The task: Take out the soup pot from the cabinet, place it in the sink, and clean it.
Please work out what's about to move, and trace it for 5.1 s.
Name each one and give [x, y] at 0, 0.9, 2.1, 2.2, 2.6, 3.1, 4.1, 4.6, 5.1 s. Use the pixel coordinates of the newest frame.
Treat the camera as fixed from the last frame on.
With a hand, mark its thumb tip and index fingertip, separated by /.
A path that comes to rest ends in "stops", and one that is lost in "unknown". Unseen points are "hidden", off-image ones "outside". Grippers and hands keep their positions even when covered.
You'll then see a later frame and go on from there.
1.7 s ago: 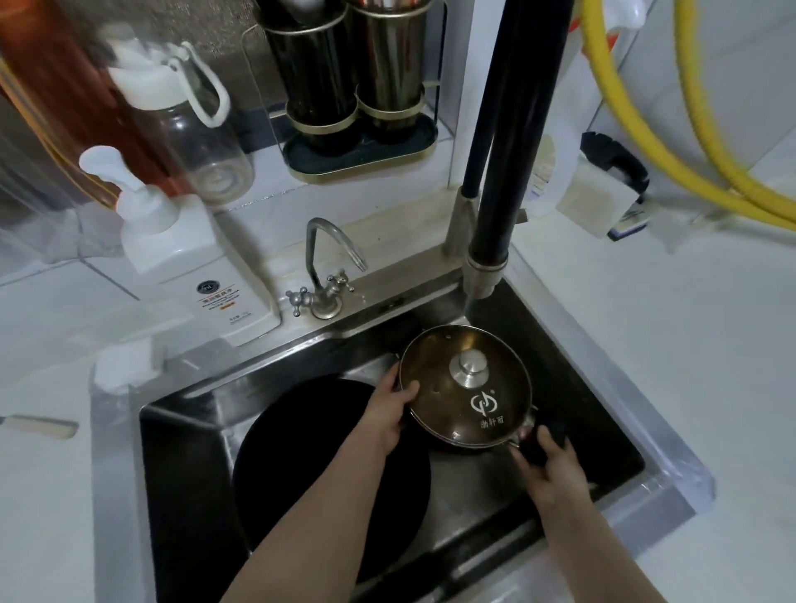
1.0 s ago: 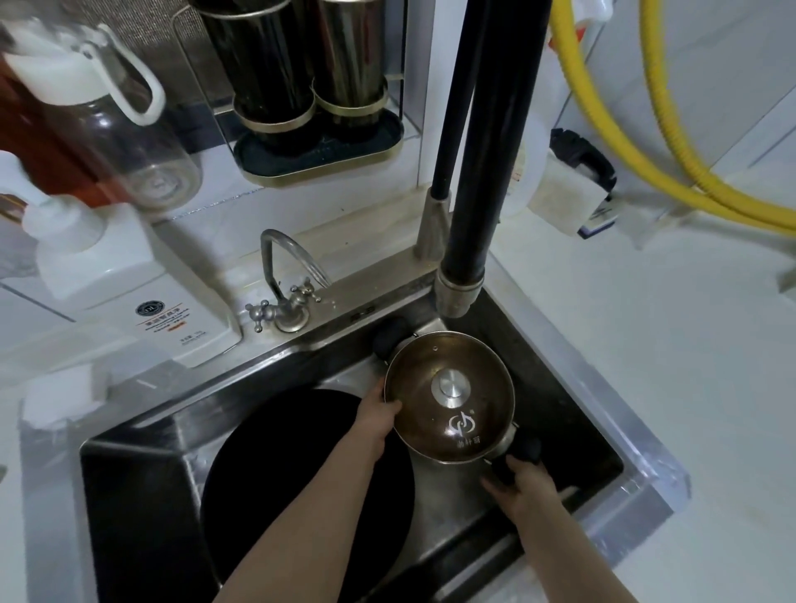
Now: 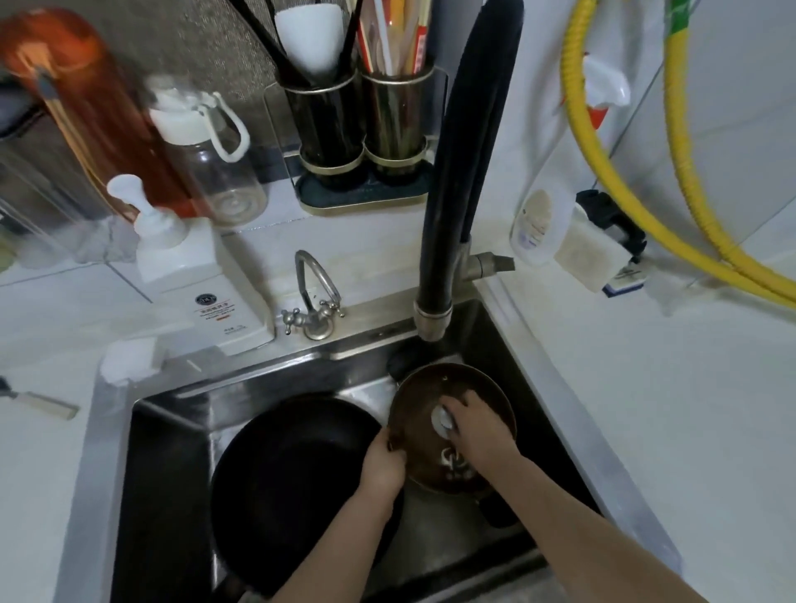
steel soup pot with black handles: [450, 431] [476, 434] [454, 430] [455, 430] [458, 425] [440, 429] [433, 451] [396, 461] [411, 460]
brown glass pot lid with steel knob: [451, 426] [617, 383] [631, 380] stops
left hand: [409, 446]/[417, 428] [574, 417]/[592, 402] [416, 449]/[405, 444] [422, 450]/[412, 447] [421, 445]/[405, 417] [383, 468]/[380, 435] [347, 454]/[361, 440] [304, 442]/[326, 454] [322, 453]/[343, 455]
right hand: [445, 425]/[440, 392] [629, 368]/[630, 341] [510, 266]/[505, 275] [509, 265]/[503, 275] [509, 264]/[505, 277] [514, 263]/[504, 270] [484, 412]/[483, 412] [473, 422]/[458, 404] [486, 420]/[472, 401]

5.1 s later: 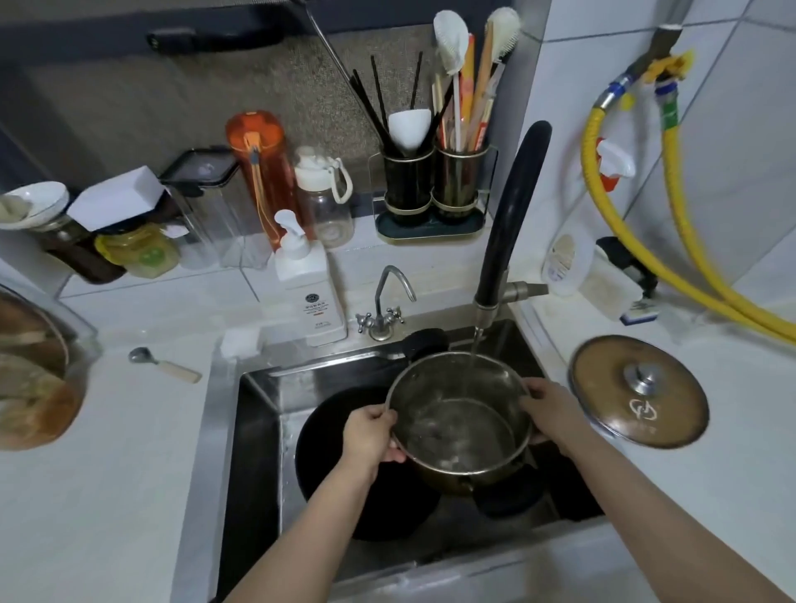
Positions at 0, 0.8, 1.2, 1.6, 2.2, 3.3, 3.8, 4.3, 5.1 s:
steel soup pot with black handles: [459, 418] [464, 430] [484, 420] [474, 423] [393, 413] [525, 380] [559, 384] [448, 400] [390, 387]
left hand: [390, 414]/[405, 417] [393, 413]/[410, 419] [412, 422]/[412, 404] [409, 348]/[401, 340] [294, 348]/[314, 381] [447, 381]/[424, 378] [488, 353]/[445, 373] [373, 358]/[374, 371] [315, 381]/[318, 373]
right hand: [515, 400]/[505, 387] [524, 421]/[509, 404] [544, 396]/[530, 385] [506, 371]/[498, 367] [446, 381]/[448, 392] [625, 341]/[622, 319] [670, 358]/[674, 327] [544, 397]/[543, 386] [459, 365]/[457, 364]

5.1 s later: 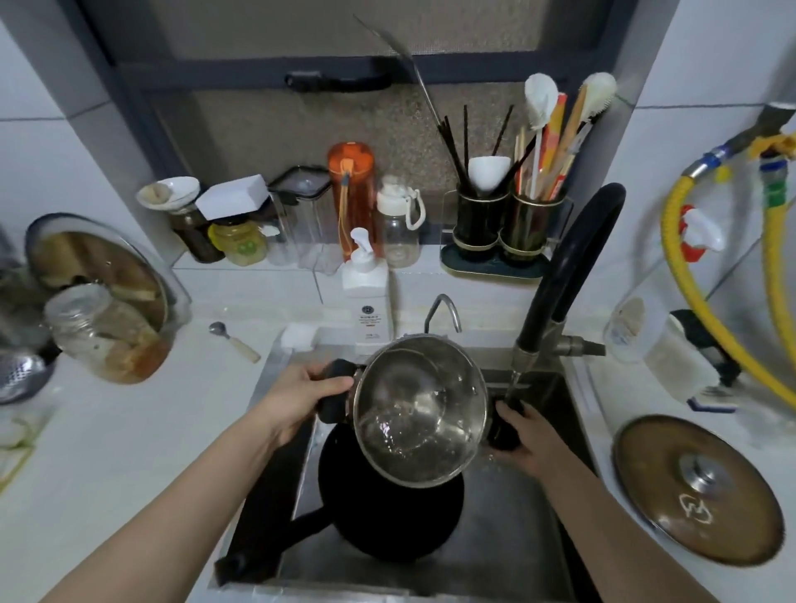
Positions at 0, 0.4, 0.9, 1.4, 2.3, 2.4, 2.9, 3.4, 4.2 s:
steel soup pot with black handles: [419, 409] [474, 438] [447, 441] [442, 417] [529, 444] [516, 444] [422, 439] [422, 441] [495, 432]
left hand: [352, 384]/[356, 378] [387, 423]/[393, 427] [398, 347]/[395, 355] [356, 439]/[346, 413] [454, 404]/[461, 374] [444, 400]/[450, 370] [341, 420]/[344, 423] [337, 404]/[347, 417] [479, 379]/[481, 368]
right hand: [492, 405]/[491, 404] [567, 409]/[570, 391] [538, 479]/[532, 476] [523, 449]/[537, 424] [616, 519]/[623, 500] [607, 508]/[613, 492] [512, 419]/[514, 404] [519, 407]/[512, 402] [543, 452]/[544, 439]

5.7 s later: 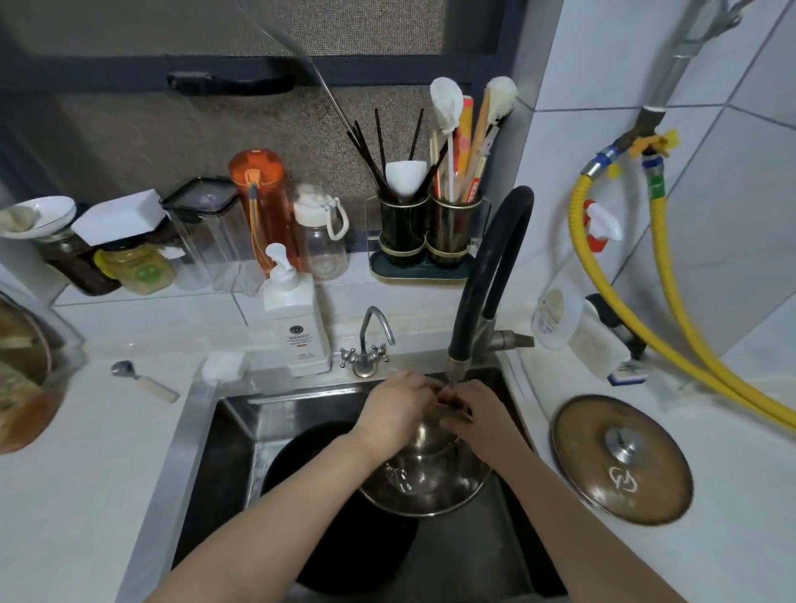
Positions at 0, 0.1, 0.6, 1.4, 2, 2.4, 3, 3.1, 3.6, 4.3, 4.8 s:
steel soup pot with black handles: [423, 458] [426, 453] [436, 469] [425, 475] [382, 463] [395, 450] [416, 467] [413, 464] [430, 488] [468, 456] [461, 448]
left hand: [427, 403]/[433, 396] [426, 396]/[426, 391] [398, 431]/[389, 430] [390, 378]/[385, 366] [289, 390]/[304, 420] [308, 454]/[316, 450] [329, 431]/[342, 384] [337, 428]/[348, 383] [369, 431]/[369, 406] [467, 390]/[455, 393] [420, 380]/[418, 390]
right hand: [441, 413]/[437, 400] [447, 395]/[445, 394] [480, 432]/[484, 431] [464, 430]/[458, 429] [466, 451]/[469, 456] [482, 436]/[483, 413] [501, 449]/[500, 441] [499, 450]/[496, 442] [485, 452]/[476, 452] [503, 370]/[501, 366] [528, 349]/[523, 349]

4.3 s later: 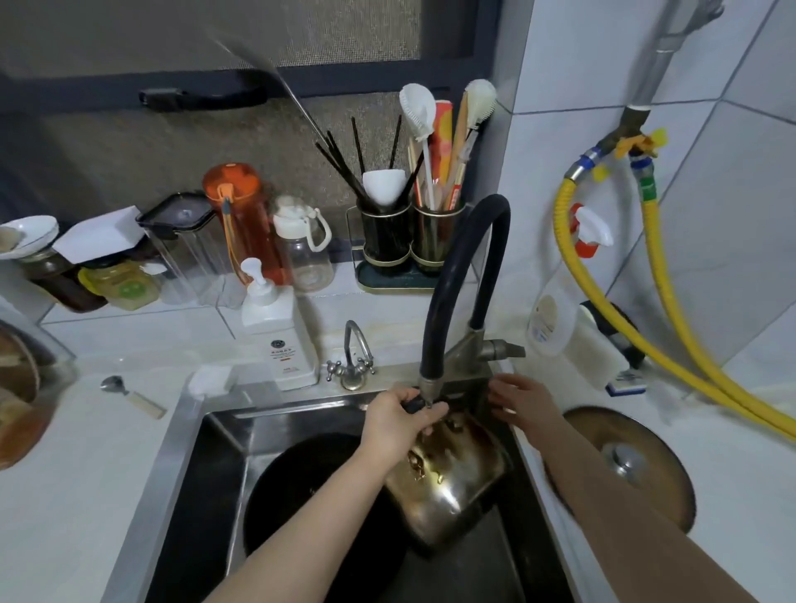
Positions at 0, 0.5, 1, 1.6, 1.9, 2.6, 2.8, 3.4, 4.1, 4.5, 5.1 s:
steel soup pot with black handles: [446, 477] [437, 471] [409, 462] [453, 460] [452, 464] [428, 488] [426, 505] [442, 499] [523, 567] [584, 581] outside
left hand: [446, 407]/[434, 411] [399, 397]/[396, 407] [366, 394]/[359, 406] [406, 401]/[400, 413] [402, 414]/[399, 424] [403, 420]/[391, 426] [402, 420]/[396, 433] [350, 468]/[351, 469] [518, 491]/[512, 482] [582, 502]/[574, 486] outside/[719, 597]
right hand: [489, 383]/[488, 378] [518, 360]/[514, 359] [522, 356]/[514, 358] [513, 374]/[511, 354] [475, 416]/[469, 405] [395, 552]/[473, 473] [397, 560]/[486, 491] [397, 598]/[475, 509] outside/[618, 584] outside outside

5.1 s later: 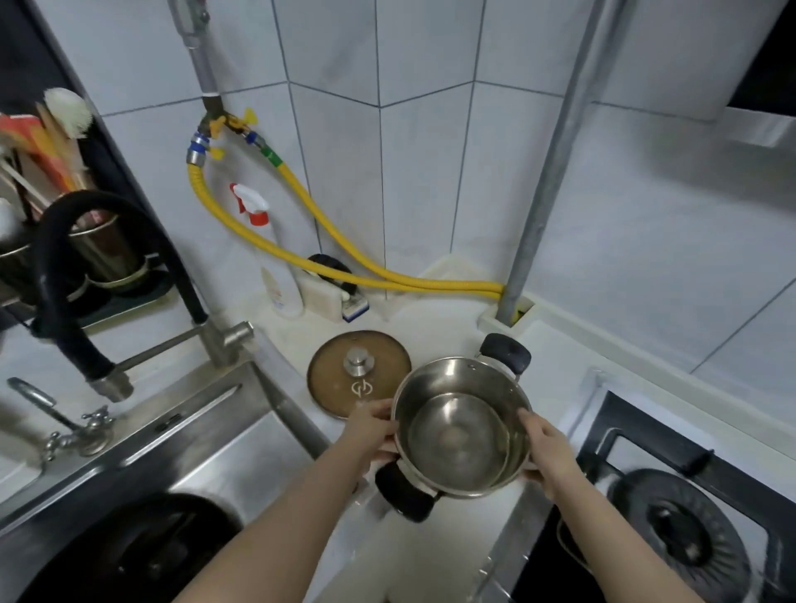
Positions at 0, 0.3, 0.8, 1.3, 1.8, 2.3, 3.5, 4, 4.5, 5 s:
steel soup pot with black handles: [460, 428] [465, 423] [455, 398] stops
brown glass pot lid with steel knob: [358, 373] [358, 373] [358, 373] [359, 372] [280, 409] [207, 443] [212, 459] [127, 479] [186, 478] [171, 479]
left hand: [403, 427]/[409, 404] [412, 411]/[413, 392] [355, 445]/[356, 437] [254, 517]/[257, 497] [201, 471]/[206, 479] [161, 447]/[163, 432] [161, 437]/[173, 430] [52, 493]/[58, 486] [157, 455]/[157, 442] [201, 483]/[206, 467]
right hand: [520, 410]/[506, 416] [526, 409]/[513, 424] [418, 368]/[410, 352] [347, 358]/[350, 355] [264, 392]/[278, 379] [224, 399]/[240, 387] [226, 429]/[231, 414] [130, 464]/[133, 437] [208, 456]/[211, 447] [204, 440]/[194, 445]

